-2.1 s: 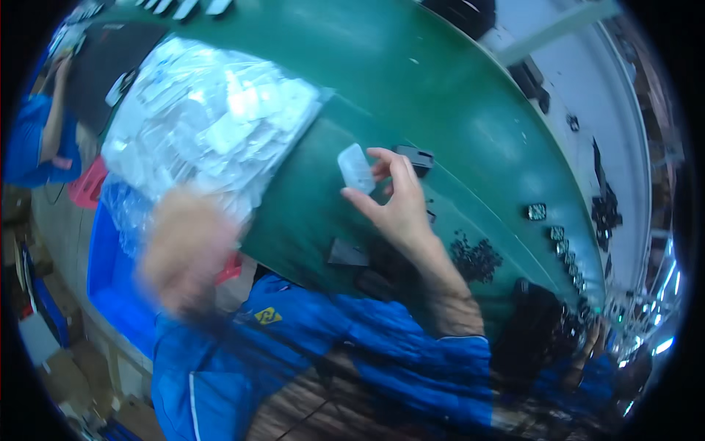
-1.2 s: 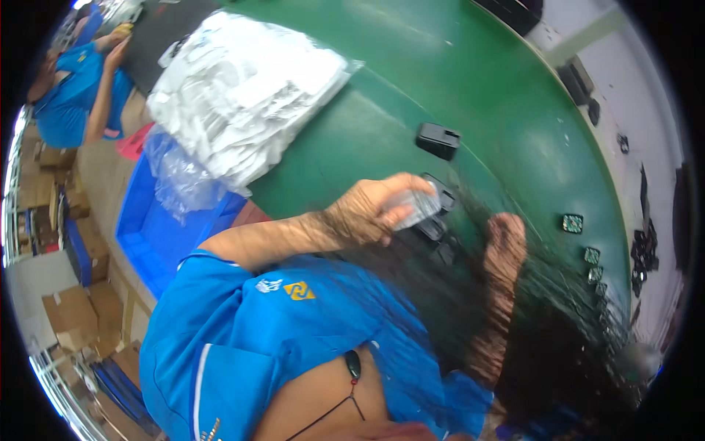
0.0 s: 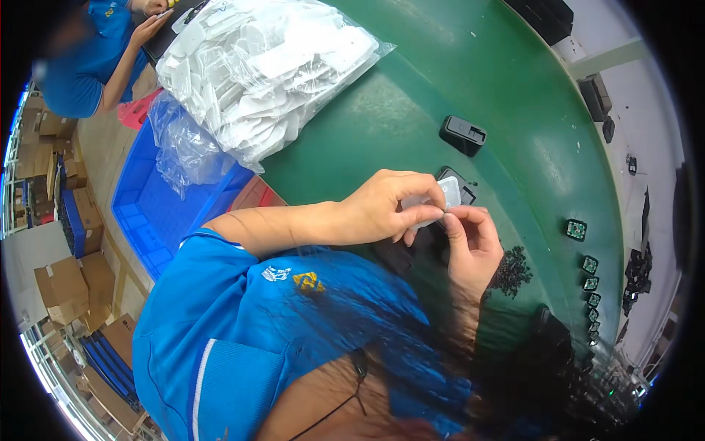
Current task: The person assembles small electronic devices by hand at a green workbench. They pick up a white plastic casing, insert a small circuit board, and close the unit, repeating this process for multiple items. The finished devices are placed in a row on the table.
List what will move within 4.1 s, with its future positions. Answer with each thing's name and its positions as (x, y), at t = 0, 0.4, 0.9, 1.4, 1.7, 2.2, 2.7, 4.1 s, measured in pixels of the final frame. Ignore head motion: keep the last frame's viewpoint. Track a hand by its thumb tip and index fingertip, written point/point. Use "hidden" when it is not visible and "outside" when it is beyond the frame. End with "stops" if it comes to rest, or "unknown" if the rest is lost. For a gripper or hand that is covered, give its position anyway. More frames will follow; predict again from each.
white plastic cover: (438, 200) (441, 190) (445, 185) (443, 183) (443, 186) (433, 180) (429, 184) hidden
left hand: (437, 214)/(440, 213) (423, 202)/(425, 194) (421, 197)/(432, 186) (419, 194)/(424, 190) (423, 200)/(433, 187) (420, 189)/(418, 191) (416, 192)/(418, 189) (424, 126)/(424, 114)
right hand: (445, 217)/(451, 211) (444, 210)/(454, 209) (434, 199)/(444, 201) (437, 196)/(444, 198) (436, 198)/(444, 201) (431, 195)/(459, 170) (426, 191)/(446, 183) (475, 150)/(474, 122)

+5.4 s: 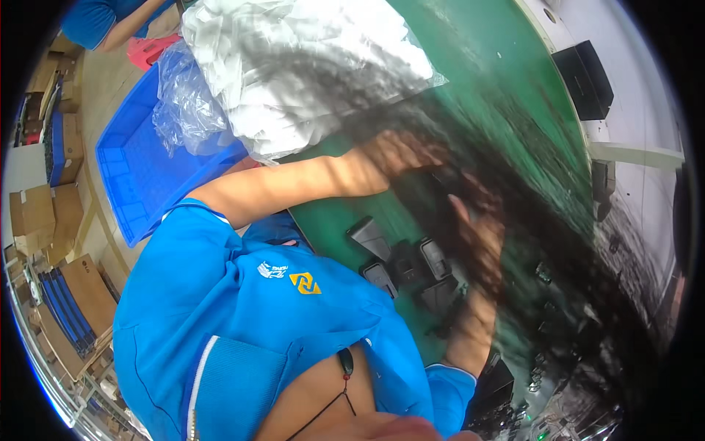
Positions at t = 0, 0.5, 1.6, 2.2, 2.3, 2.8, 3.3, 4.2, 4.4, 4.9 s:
white plastic cover: hidden hidden (475, 177) (510, 153) (512, 131) (504, 113) (501, 97) stops
black charger housing: hidden (443, 177) (484, 168) (501, 146) (503, 143) (497, 123) (493, 107) stops
left hand: (406, 163)/(439, 161) (409, 170)/(444, 167) (470, 167)/(470, 159) (503, 141)/(493, 140) (507, 120)/(496, 122) (503, 106)/(481, 98) (512, 246)/(501, 268) outside outside outside
right hand: (456, 200)/(465, 175) (462, 195)/(458, 169) (480, 172)/(481, 156) (537, 206)/(552, 191) (546, 248)/(554, 239) (469, 322)/(479, 319) (496, 302)/(506, 294) (536, 55)/(528, 27) (564, 206)/(565, 192) (514, 310)/(519, 304)

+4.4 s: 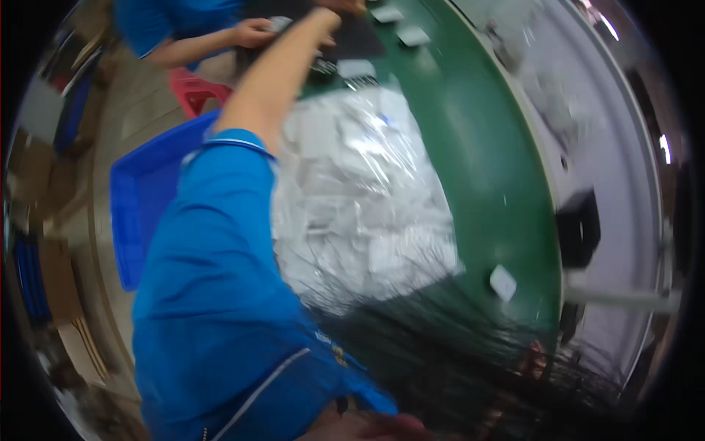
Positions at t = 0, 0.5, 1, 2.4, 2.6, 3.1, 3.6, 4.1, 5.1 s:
clear bag of white covers: (361, 196) (361, 196) (361, 196) (361, 196) (361, 191) (373, 204) (376, 203) (380, 225) (380, 225)
left hand: (334, 31)/(328, 34) (365, 19)/(381, 13) (403, 365)/(417, 360) (364, 266)/(369, 232) (431, 251)/(435, 215) (370, 232)/(373, 224) (381, 205)/(392, 188) (369, 256)/(364, 249) (427, 380)/(431, 375)
right hand: (527, 355)/(531, 345) (474, 420)/(478, 416) (449, 366)/(453, 363) (460, 399)/(461, 399) (461, 399)/(461, 399) (455, 401)/(455, 401) (456, 405)/(455, 404) (460, 397)/(462, 398) (432, 390)/(436, 392)

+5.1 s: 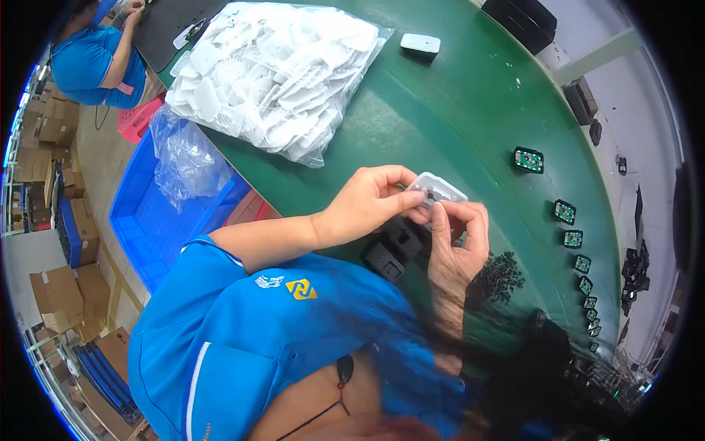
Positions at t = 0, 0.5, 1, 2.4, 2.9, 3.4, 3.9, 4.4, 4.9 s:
white plastic cover: (438, 190) (441, 203) (435, 215) (435, 134) (428, 140) (449, 129) (467, 120) (482, 113) (472, 82)
black charger housing: (528, 160) (528, 160) (528, 160) (499, 172) (450, 138) (438, 141) (441, 143) (478, 125) (469, 94)
left hand: (419, 196)/(426, 192) (421, 212)/(421, 207) (423, 215)/(418, 214) (419, 166)/(430, 131) (414, 144)/(441, 124) (405, 149)/(437, 138) (417, 155)/(438, 133) (469, 105)/(469, 97) (463, 78)/(445, 72)
right hand: (434, 207)/(442, 209) (429, 211)/(434, 219) (429, 218)/(450, 202) (501, 190)/(512, 176) (466, 173)/(469, 143) (455, 167)/(453, 140) (455, 168)/(453, 135) (485, 127)/(497, 109) (504, 234)/(511, 224)

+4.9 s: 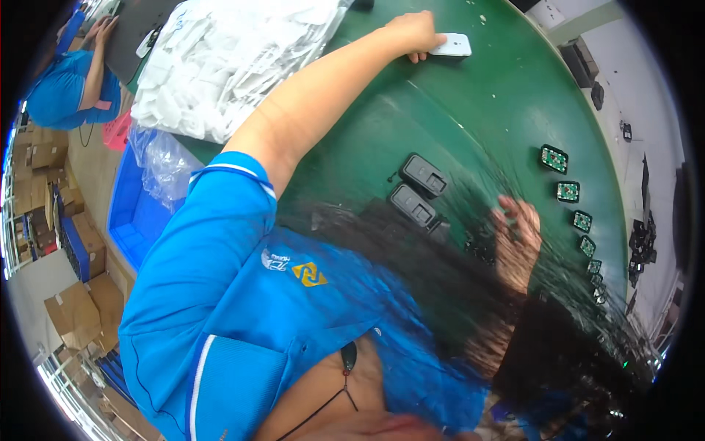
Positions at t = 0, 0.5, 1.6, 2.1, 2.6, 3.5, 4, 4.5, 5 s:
white plastic cover: (451, 44) (420, 30) stops
black charger housing: (448, 57) (419, 43) stops
white plastic cover: hidden hidden (383, 182) (420, 203) (434, 176) (429, 195) (422, 192) (422, 178) (399, 142)
black charger housing: (553, 159) (553, 159) (553, 159) (553, 159) (553, 159) (553, 159) (553, 159) (553, 159) (535, 125)
left hand: (441, 40)/(421, 35) (314, 135)/(311, 121) (364, 178)/(383, 165) (416, 194)/(426, 188) (409, 182)/(417, 174) (407, 204)/(408, 196) (408, 200)/(402, 196) (401, 158)/(415, 152) (415, 127)/(410, 110)
right hand: (497, 210)/(504, 199) (483, 239)/(487, 236) (438, 206)/(445, 204) (432, 201)/(440, 194) (426, 193)/(433, 197) (419, 202)/(428, 210) (417, 202)/(434, 189) (427, 185)/(442, 181) (529, 133)/(544, 118)

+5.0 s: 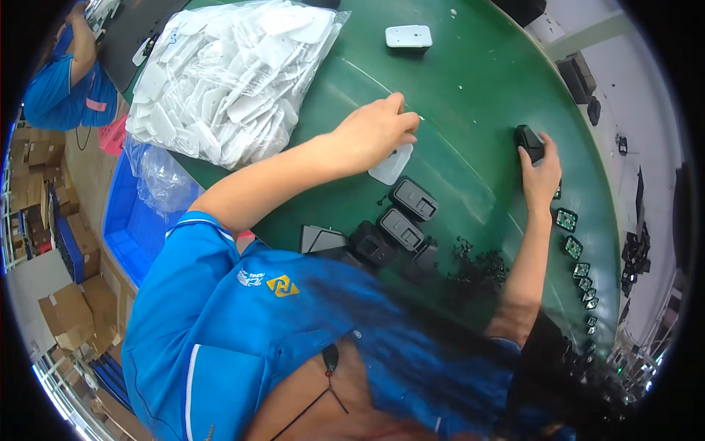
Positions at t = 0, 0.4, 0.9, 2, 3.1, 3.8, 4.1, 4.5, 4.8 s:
white plastic cover: (391, 162) (396, 155) (397, 143) hidden (458, 78) (438, 70) stops
black charger housing: (530, 144) (480, 191) (442, 155) (393, 136) hidden (436, 85) stops
white plastic cover: hidden hidden hidden hidden hidden hidden (284, 148) (400, 211) (408, 210)
left hand: (407, 148)/(403, 130) (389, 171)/(392, 140) (381, 148)/(407, 125) (377, 152)/(391, 122) (450, 83)/(439, 55) (216, 96)/(207, 90) (271, 142)/(276, 116) (394, 216)/(406, 208) (399, 209)/(416, 193)
right hand: (524, 151)/(540, 136) (481, 200)/(498, 182) (454, 176)/(461, 146) (415, 147)/(405, 117) (468, 245)/(475, 242) (487, 234)/(492, 222) (448, 217)/(467, 194) (412, 219)/(425, 204) (419, 217)/(425, 214)

